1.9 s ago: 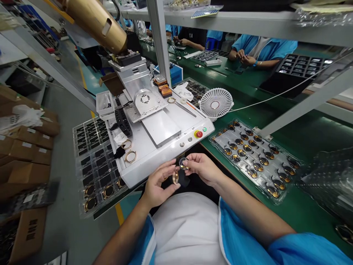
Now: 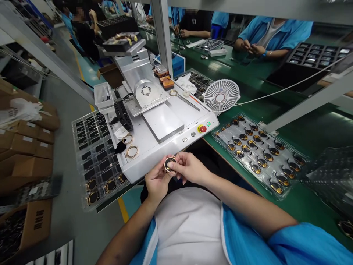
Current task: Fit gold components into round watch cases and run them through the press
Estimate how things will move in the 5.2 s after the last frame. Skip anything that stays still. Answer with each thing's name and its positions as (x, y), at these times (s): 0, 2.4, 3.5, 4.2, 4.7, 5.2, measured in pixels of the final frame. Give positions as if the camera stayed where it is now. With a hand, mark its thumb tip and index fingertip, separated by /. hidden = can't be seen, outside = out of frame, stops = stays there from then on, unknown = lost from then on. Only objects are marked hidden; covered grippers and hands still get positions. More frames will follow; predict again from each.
round gold watch case: (119, 40) (119, 40) (213, 97) (212, 133) (207, 141) (193, 168)
round gold watch case: (123, 177) (122, 180) hidden (137, 40) (136, 44) hidden
left hand: (174, 171)/(165, 158) (126, 183)/(130, 179) (154, 30)/(145, 41) (152, 84)/(144, 61) (145, 120)/(142, 114) (191, 178)/(188, 162)
right hand: (163, 168)/(175, 166) (232, 138)/(237, 137) (215, 107)/(212, 97) (205, 136)/(206, 125) (203, 141)/(204, 126) (191, 190)/(191, 158)

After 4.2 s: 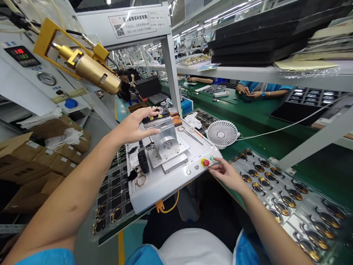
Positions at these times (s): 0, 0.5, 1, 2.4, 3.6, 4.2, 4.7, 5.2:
round gold watch case: (216, 168) (214, 175) (196, 204) (200, 214) (183, 221) (191, 222) (182, 208) (182, 207)
gold ring component with black tab: hidden hidden hidden (208, 193) (177, 185) (189, 189) (190, 196) (183, 206)
left hand: (162, 133)/(159, 117) (154, 157)/(153, 152) (192, 215)/(192, 196) (200, 224)/(204, 195) (187, 233)/(174, 192) (196, 238)/(190, 200) (185, 220)/(179, 193) (185, 221)/(177, 197)
right hand: (209, 170)/(211, 159) (210, 175)/(210, 159) (192, 230)/(193, 192) (205, 195)/(205, 190) (181, 184)/(184, 182) (184, 193)/(193, 193) (187, 196)/(193, 197) (180, 208)/(189, 202)

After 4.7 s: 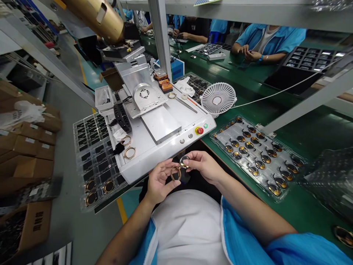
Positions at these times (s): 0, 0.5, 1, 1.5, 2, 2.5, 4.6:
round gold watch case: (176, 174) (176, 173) (175, 173) (175, 175) (167, 166) (168, 167) hidden
gold ring component with black tab: (184, 163) (177, 172) (176, 173) (176, 175) (168, 166) (168, 167) hidden
left hand: (180, 183)/(172, 161) (179, 185)/(171, 165) (178, 184)/(168, 166) (180, 185)/(169, 168) (166, 171)/(163, 159) (174, 174)/(156, 154) (114, 193)/(114, 188)
right hand: (181, 163)/(187, 163) (174, 175)/(184, 168) (173, 176)/(180, 169) (169, 177)/(180, 174) (165, 155)/(175, 154) (170, 141)/(180, 145) (204, 154)/(206, 150)

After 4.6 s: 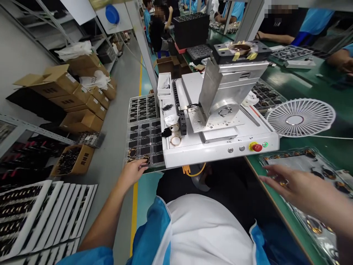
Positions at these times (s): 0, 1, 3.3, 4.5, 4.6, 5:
round gold watch case: (241, 48) (278, 40) (209, 176) (216, 189) (215, 186) (210, 185)
round gold watch case: (145, 161) (242, 40) hidden hidden hidden hidden
gold ring component with black tab: hidden hidden (321, 150) (230, 169) (227, 168) (222, 163)
left hand: (149, 166)/(148, 161) (248, 44)/(238, 55) (215, 182)/(211, 170) (223, 197)/(222, 168) (221, 193)/(222, 168) (217, 195)/(215, 162)
right hand: (259, 173)/(261, 169) (291, 43)/(297, 34) (317, 140)/(306, 142) (233, 173)/(229, 176) (230, 173)/(229, 177) (232, 128)/(239, 131)

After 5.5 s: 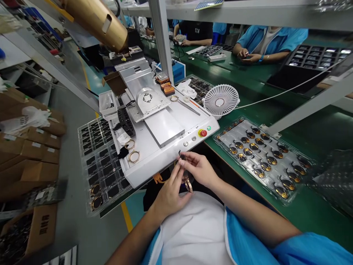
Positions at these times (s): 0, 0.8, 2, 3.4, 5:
round gold watch case: (188, 185) (186, 182) (178, 179) (174, 172) hidden
gold ring component with black tab: (181, 156) (189, 166) (180, 178) (174, 172) hidden
left hand: (190, 192)/(186, 165) (189, 191)/(183, 169) (182, 191)/(171, 172) (179, 178)/(165, 161) (100, 193)/(102, 191)
right hand: (178, 164)/(178, 156) (186, 165)/(191, 167) (174, 180)/(184, 171) (171, 178)/(182, 175) (225, 155)/(231, 155)

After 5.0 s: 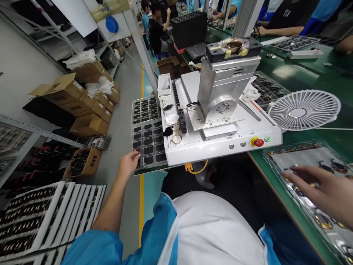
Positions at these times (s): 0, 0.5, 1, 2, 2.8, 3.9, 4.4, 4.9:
round gold watch case: (234, 45) (234, 45) (230, 37) (260, 154) (226, 173) (215, 174) (234, 186) (216, 178)
round gold watch case: (136, 153) (160, 138) (203, 52) (228, 46) hidden hidden hidden hidden
gold ring component with black tab: hidden hidden hidden hidden hidden hidden (242, 165) (227, 165)
left hand: (139, 156)/(140, 155) (157, 147)/(158, 146) (199, 65)/(194, 70) (212, 155)/(212, 148) (221, 177)/(220, 163) (214, 177)/(213, 166) (233, 200)/(237, 168) (217, 183)/(219, 164)
right hand: (283, 175)/(291, 179) (236, 49)/(237, 35) (223, 49)/(226, 33) (253, 154)/(259, 137) (220, 185)/(220, 160) (336, 154)/(338, 155) (240, 166)/(234, 154) (231, 161)/(232, 164)

